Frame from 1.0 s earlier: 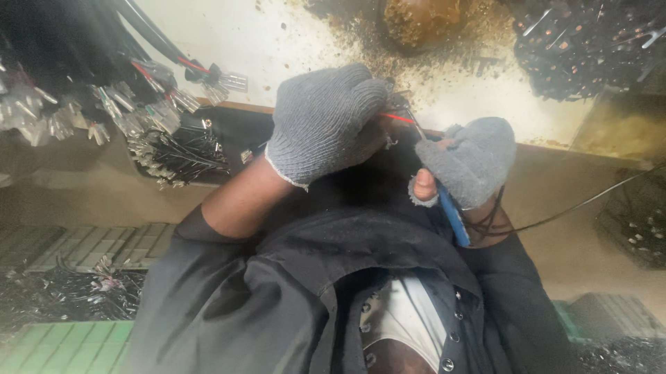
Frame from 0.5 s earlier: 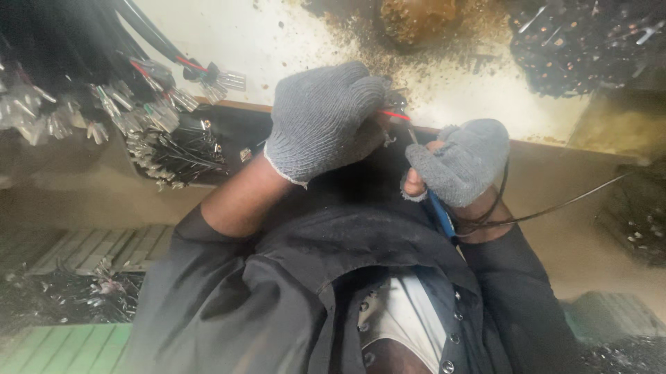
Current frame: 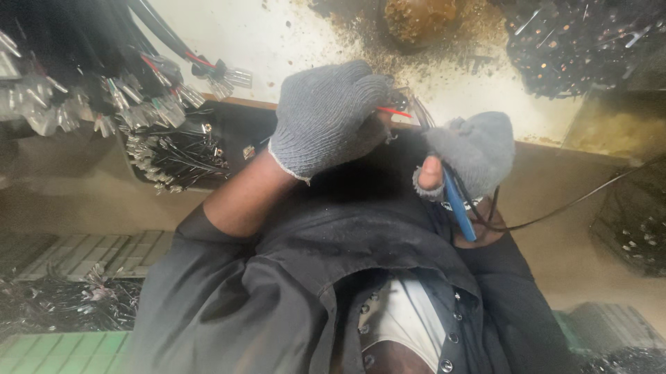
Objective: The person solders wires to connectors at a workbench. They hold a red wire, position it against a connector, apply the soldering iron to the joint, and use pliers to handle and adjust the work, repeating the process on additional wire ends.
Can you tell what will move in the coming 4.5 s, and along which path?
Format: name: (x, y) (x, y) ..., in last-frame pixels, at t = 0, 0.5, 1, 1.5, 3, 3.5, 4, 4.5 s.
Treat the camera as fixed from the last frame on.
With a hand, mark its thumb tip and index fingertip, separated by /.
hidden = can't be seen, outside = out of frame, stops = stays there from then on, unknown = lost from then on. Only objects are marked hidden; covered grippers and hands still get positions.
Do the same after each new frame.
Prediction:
blue-handled soldering iron: (450, 182) (441, 183) (502, 144) (484, 133) (481, 138) (507, 114) (483, 128) (478, 142)
red and green wire harness with connector: (390, 109) (391, 108) (395, 111) (404, 116) (392, 128) (361, 39) (363, 21) (377, 139)
left hand: (377, 110)/(379, 98) (377, 111)/(381, 98) (395, 124)/(388, 107) (403, 124)/(396, 113) (395, 139)/(394, 125) (364, 55)/(348, 59) (375, 25)/(362, 22) (391, 154)/(373, 142)
right hand: (420, 155)/(427, 138) (412, 159)/(419, 145) (452, 125)/(458, 120) (419, 119)/(434, 113) (413, 138)/(423, 132) (434, 88)/(447, 87) (424, 93)/(436, 99) (415, 117)/(437, 91)

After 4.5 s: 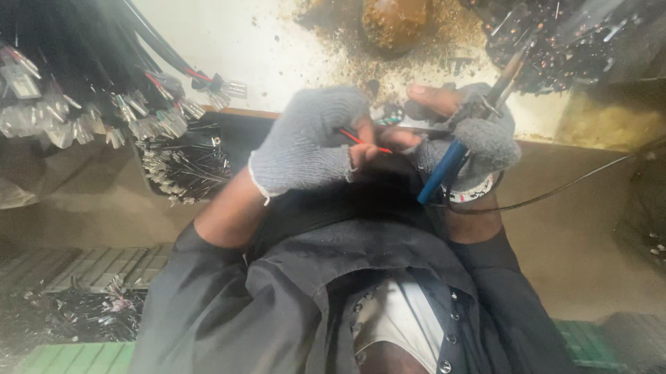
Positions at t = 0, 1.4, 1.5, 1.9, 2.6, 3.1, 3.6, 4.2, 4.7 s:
blue-handled soldering iron: (463, 140) (431, 130) (434, 143) (429, 176) (430, 185) (417, 186) (433, 180) (530, 71) (482, 126)
red and green wire harness with connector: (364, 141) (383, 96) stops
left hand: (377, 155)/(362, 144) (374, 96)/(369, 97) (375, 97)/(368, 98) (369, 101)/(364, 99) (377, 98)/(369, 96) (376, 100)/(370, 94) (380, 98)/(369, 93) (381, 96)/(370, 98) (379, 101)/(364, 101)
right hand: (400, 119)/(420, 93) (381, 128)/(403, 95) (385, 148)/(409, 111) (396, 158)/(409, 146) (402, 149)/(407, 167) (393, 163)/(402, 168) (398, 155)/(412, 136) (535, 23)/(550, 21) (443, 104)/(460, 103)

